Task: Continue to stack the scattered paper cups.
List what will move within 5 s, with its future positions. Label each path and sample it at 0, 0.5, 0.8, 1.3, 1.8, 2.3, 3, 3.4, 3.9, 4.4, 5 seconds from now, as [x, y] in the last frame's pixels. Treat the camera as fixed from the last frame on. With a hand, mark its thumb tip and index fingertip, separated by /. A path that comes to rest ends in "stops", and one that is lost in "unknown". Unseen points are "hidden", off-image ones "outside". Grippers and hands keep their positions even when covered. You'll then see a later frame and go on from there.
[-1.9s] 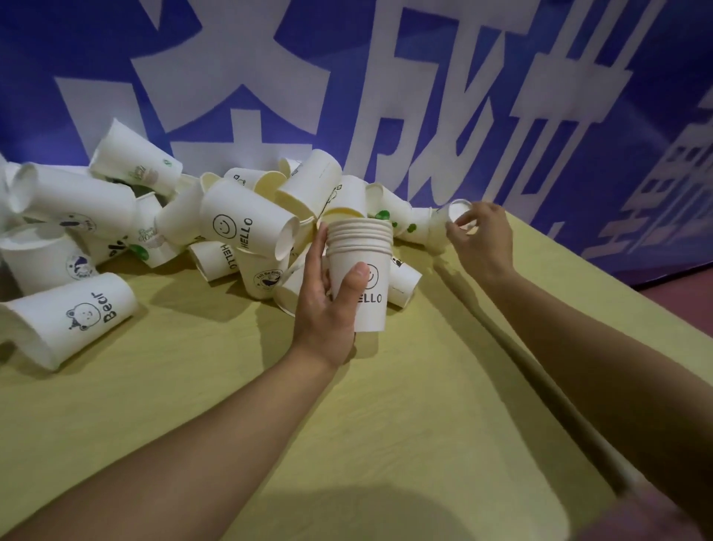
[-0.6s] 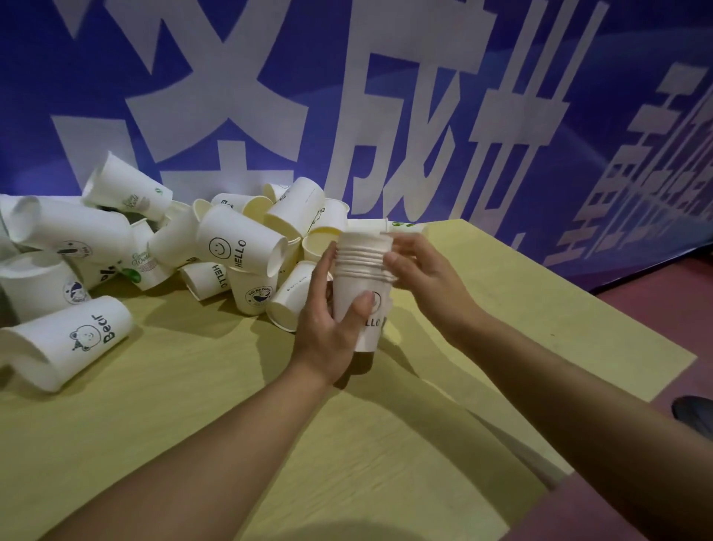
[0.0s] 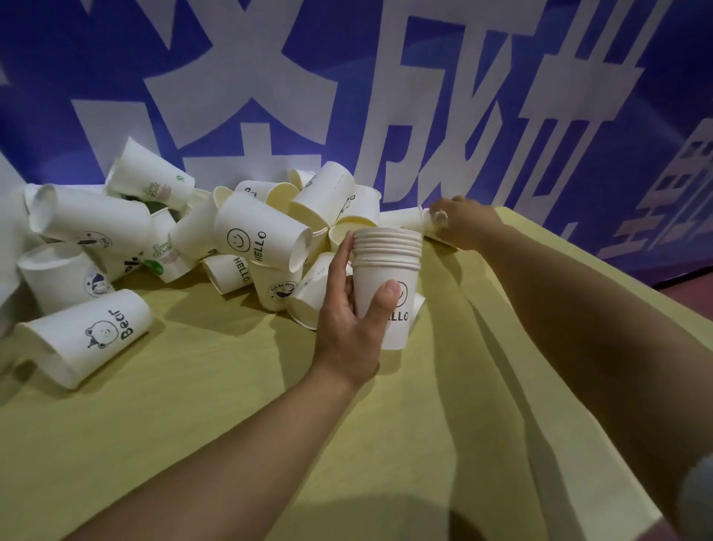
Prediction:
stack of HELLO paper cups: [385, 288] [399, 299] [429, 349] [370, 424] [265, 385] [219, 378] [247, 444] [192, 388] [225, 397] [210, 400] [165, 387]
paper cup with green leaf print: [439, 223] [470, 237] [496, 213] [382, 291] [267, 320] hidden hidden hidden hidden hidden hidden
paper cup with panda print: [416, 307] [416, 307] [416, 307] [398, 304] [386, 302] [377, 300] [302, 275] hidden hidden hidden hidden
HELLO smiley paper cup: [261, 232] [261, 232] [261, 232] [261, 232] [261, 232] [261, 232] [261, 232] [261, 232] [249, 221] [215, 267] hidden
left hand: [393, 286]/[355, 232] [412, 298]/[370, 232] [448, 362]/[415, 268] [395, 445]/[361, 315] [272, 403]/[240, 279] [228, 386]/[177, 283] [263, 449]/[226, 304] [203, 388]/[142, 277] [232, 398]/[188, 275] [227, 397]/[163, 282] [190, 374]/[117, 268]
right hand: [431, 238]/[430, 210] [459, 248]/[466, 193] [468, 228]/[522, 155] [384, 288]/[433, 268] [332, 323]/[317, 271] [370, 337]/[377, 264] [282, 298]/[331, 221] [274, 256]/[263, 221] [260, 251]/[236, 173] [238, 274]/[234, 212] [302, 275]/[349, 250]

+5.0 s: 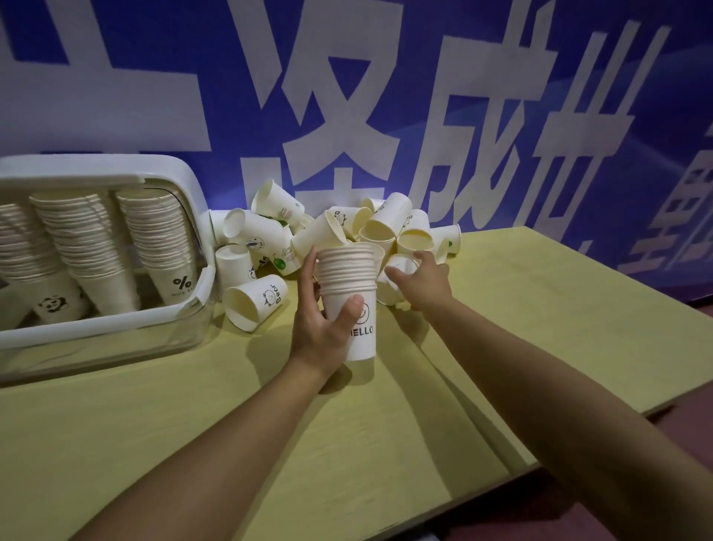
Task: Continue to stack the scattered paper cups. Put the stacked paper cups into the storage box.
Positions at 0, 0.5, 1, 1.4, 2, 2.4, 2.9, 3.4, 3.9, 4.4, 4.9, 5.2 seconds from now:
stack of HELLO paper cups: [349, 303] [317, 335] [310, 356] [207, 363] outside outside [16, 305] stops
paper cup with blue logo: [397, 278] [401, 269] [320, 263] hidden hidden hidden hidden hidden hidden hidden hidden hidden
Bear paper cup: [255, 301] [255, 301] [255, 301] [255, 301] [255, 301] [255, 301] [255, 301] [255, 301] [246, 302] [251, 324] [322, 266] [317, 283]
left hand: [364, 295]/[320, 247] [331, 330]/[296, 266] [330, 360]/[298, 268] [227, 378]/[172, 276] outside outside [37, 299]/outside outside [199, 342]/[195, 332] [216, 357]/[215, 344] [298, 291]/[273, 251] [332, 279]/[297, 250]
right hand: [384, 266]/[412, 252] [387, 271]/[421, 248] [335, 285]/[352, 241] [235, 304]/[225, 263] [142, 360]/[127, 351] [149, 368]/[125, 362] [141, 366]/[120, 367] [162, 315]/[137, 310] [266, 313]/[240, 275] [253, 340]/[231, 291] [318, 272]/[347, 228] [353, 265]/[353, 244]

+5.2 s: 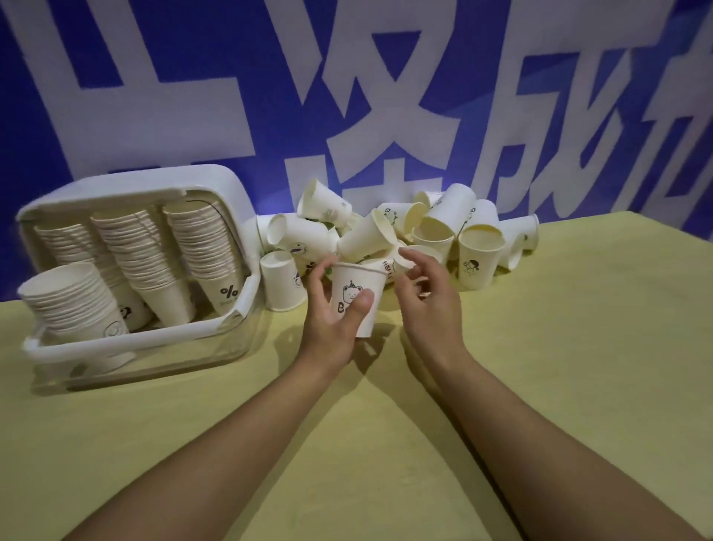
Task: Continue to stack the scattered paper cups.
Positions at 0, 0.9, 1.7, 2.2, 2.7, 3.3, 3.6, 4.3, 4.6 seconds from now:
Bear paper cup: [356, 298] [345, 305] [331, 296] [348, 303] [424, 281] [438, 287] [457, 299] [423, 280] [422, 280]
paper cup with blue logo: hidden [385, 276] [404, 261] [355, 281] hidden hidden hidden hidden hidden
paper cup with girl print: [479, 257] [479, 257] [479, 257] [479, 257] [479, 257] [495, 247] [485, 239] [426, 242] hidden
left hand: [374, 293]/[337, 258] [348, 296]/[331, 268] [340, 284]/[314, 256] [368, 299]/[334, 251] [442, 267]/[410, 229] [456, 279]/[428, 240] [480, 301]/[458, 246] [440, 268]/[399, 230] [439, 271]/[403, 234]
right hand: [401, 273]/[401, 249] [379, 297]/[405, 251] [393, 264]/[433, 226] [362, 283]/[364, 266] [469, 269]/[512, 244] [489, 242]/[527, 216] [489, 236]/[521, 201] [460, 253]/[463, 222] [453, 258]/[445, 235]

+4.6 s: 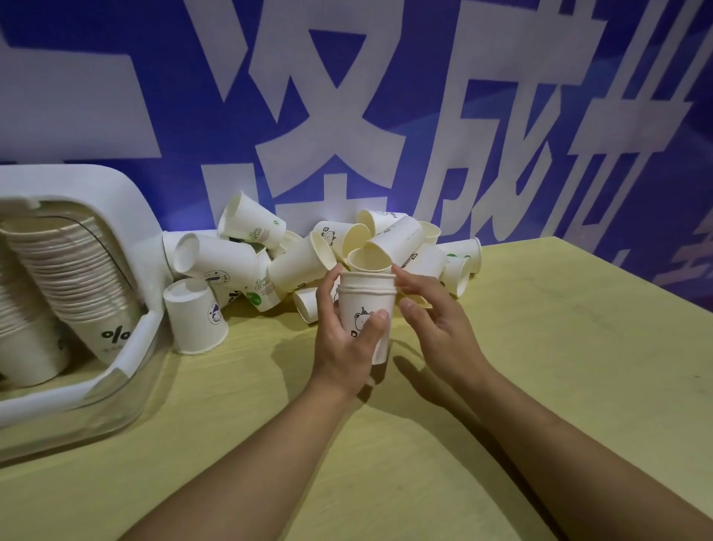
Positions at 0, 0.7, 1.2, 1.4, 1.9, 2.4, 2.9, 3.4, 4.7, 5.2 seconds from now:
Bear paper cup: [365, 321] [357, 312] [406, 341] [412, 346] [399, 335] [400, 334] [419, 347] [408, 341] [415, 340] [408, 339]
paper cup with girl print: [394, 243] [396, 244] [440, 265] [438, 279] hidden hidden hidden hidden hidden hidden
Bear paper cup: [423, 265] [423, 265] [423, 265] [423, 265] [423, 265] [553, 353] [506, 265] [435, 288] hidden hidden
paper cup with green leaf print: [455, 274] [455, 274] [455, 274] [455, 274] [455, 274] [455, 274] [455, 274] [455, 274] [472, 255] [423, 273]
left hand: [385, 312]/[344, 264] [373, 303]/[335, 265] [429, 350]/[408, 279] [436, 358]/[413, 282] [424, 343]/[388, 269] [425, 345]/[390, 269] [439, 371]/[423, 288] [432, 353]/[394, 266] [436, 364]/[409, 277] [430, 351]/[397, 271]
right hand: [401, 294]/[391, 267] [405, 269]/[373, 221] [438, 269]/[449, 213] [443, 284]/[458, 235] [454, 299]/[446, 285] [504, 333]/[529, 306] [480, 279]/[516, 235] [447, 291]/[442, 268] [461, 274]/[490, 240] [444, 278]/[460, 245]

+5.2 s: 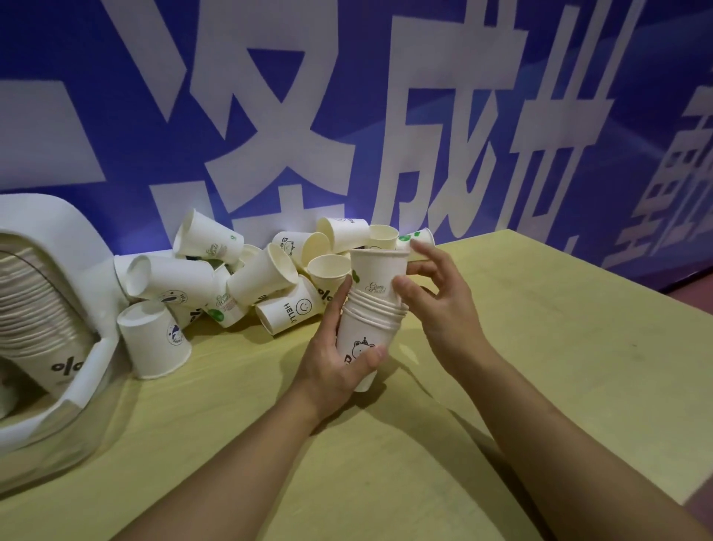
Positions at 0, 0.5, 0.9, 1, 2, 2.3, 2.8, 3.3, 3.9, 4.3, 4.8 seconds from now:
Bear paper cup: [367, 339] [346, 324] [347, 322] [348, 322] [377, 337] [373, 336] [341, 319] [336, 314] [357, 324] [354, 327] [332, 310]
paper cup with green leaf print: [418, 242] [418, 242] [406, 252] [407, 256] [405, 249] [380, 267] hidden hidden hidden hidden hidden
HELLO smiley paper cup: [381, 236] [381, 236] [381, 236] [381, 236] [381, 236] [381, 236] [381, 236] [382, 247] [403, 239] [363, 273] hidden
left hand: [387, 348]/[351, 275] [367, 327]/[326, 269] [364, 324]/[325, 273] [366, 324]/[325, 272] [395, 359]/[370, 281] [393, 351]/[360, 277] [360, 323]/[320, 272] [350, 313]/[312, 276] [377, 334]/[340, 270] [380, 333]/[335, 268] [350, 314]/[308, 271]
right hand: [396, 278]/[408, 245] [406, 260]/[402, 241] [409, 266]/[408, 233] [409, 265]/[409, 230] [409, 270]/[430, 240] [396, 271]/[414, 245] [389, 274]/[394, 250] [368, 244]/[390, 224] [405, 223]/[416, 208] [368, 277]/[376, 251] [359, 235]/[351, 207]

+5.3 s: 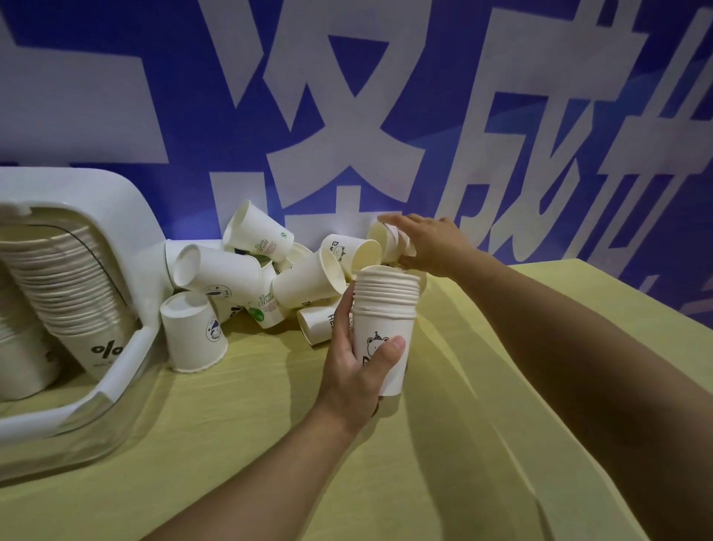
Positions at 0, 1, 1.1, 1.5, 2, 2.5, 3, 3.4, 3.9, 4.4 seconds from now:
Bear paper cup: [383, 331] [396, 345] [387, 337] [374, 328] [378, 328] [407, 367] [360, 493] [265, 476] [220, 439] [228, 466]
HELLO smiley paper cup: [392, 241] [410, 279] hidden hidden hidden hidden hidden hidden hidden hidden
paper cup with panda print: [416, 281] [416, 281] [416, 281] [416, 281] [427, 286] [490, 349] [372, 451] [222, 433] hidden hidden
HELLO smiley paper cup: [319, 323] [319, 323] [319, 323] [319, 323] [319, 323] [319, 323] [319, 323] [319, 323] [335, 399] [367, 366]
left hand: [402, 340]/[363, 284] [423, 351]/[372, 283] [413, 345]/[362, 281] [397, 338]/[348, 281] [398, 337]/[351, 279] [432, 389]/[377, 296] [394, 540]/[353, 377] [297, 500]/[243, 358] [245, 462]/[193, 345] [250, 484]/[196, 356]
right hand: [391, 267]/[382, 216] [412, 290]/[434, 259] [404, 307]/[419, 279] [424, 253]/[425, 247] [408, 282]/[420, 258] [461, 340]/[472, 275] [400, 358]/[425, 364] [315, 357]/[319, 315] [332, 395]/[324, 354] [341, 361]/[379, 310]

